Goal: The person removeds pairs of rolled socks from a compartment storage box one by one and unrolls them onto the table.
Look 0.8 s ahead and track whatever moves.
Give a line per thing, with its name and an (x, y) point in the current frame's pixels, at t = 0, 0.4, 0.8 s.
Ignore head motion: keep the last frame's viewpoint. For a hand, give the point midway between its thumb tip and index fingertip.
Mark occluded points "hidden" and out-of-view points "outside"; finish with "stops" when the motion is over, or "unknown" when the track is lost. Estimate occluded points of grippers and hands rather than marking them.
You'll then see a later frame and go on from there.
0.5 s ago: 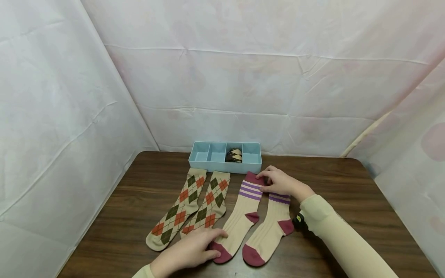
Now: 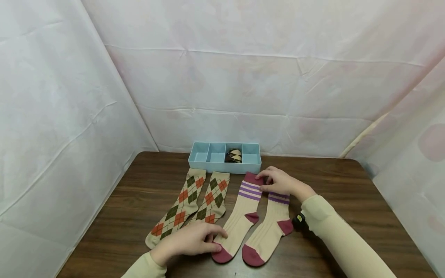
left hand: (224, 246) (215, 221) (195, 169)
right hand: (258, 185) (263, 180) (257, 162)

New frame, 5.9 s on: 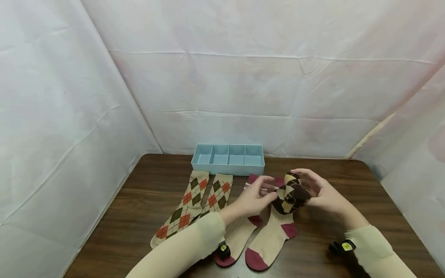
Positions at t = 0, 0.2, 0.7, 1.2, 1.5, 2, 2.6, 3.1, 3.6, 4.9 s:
dark brown argyle sock pair: (290, 195) (300, 200) (317, 213) (341, 227) (343, 230) (342, 231) (342, 231) (343, 228) (342, 227) (346, 230)
left hand: (276, 188) (290, 196) (310, 211) (341, 239) (344, 242) (343, 251) (342, 250) (342, 251) (342, 251) (343, 262)
right hand: (297, 188) (308, 194) (321, 205) (347, 217) (352, 220) (345, 225) (346, 221) (349, 202) (347, 207) (346, 200)

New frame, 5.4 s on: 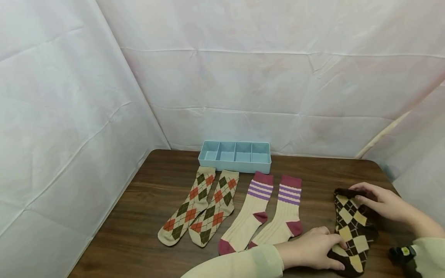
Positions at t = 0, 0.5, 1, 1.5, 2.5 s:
left hand: (349, 263) (351, 266) (357, 268) (356, 268) (343, 259)
right hand: (355, 195) (359, 190) (364, 195) (367, 197) (367, 191)

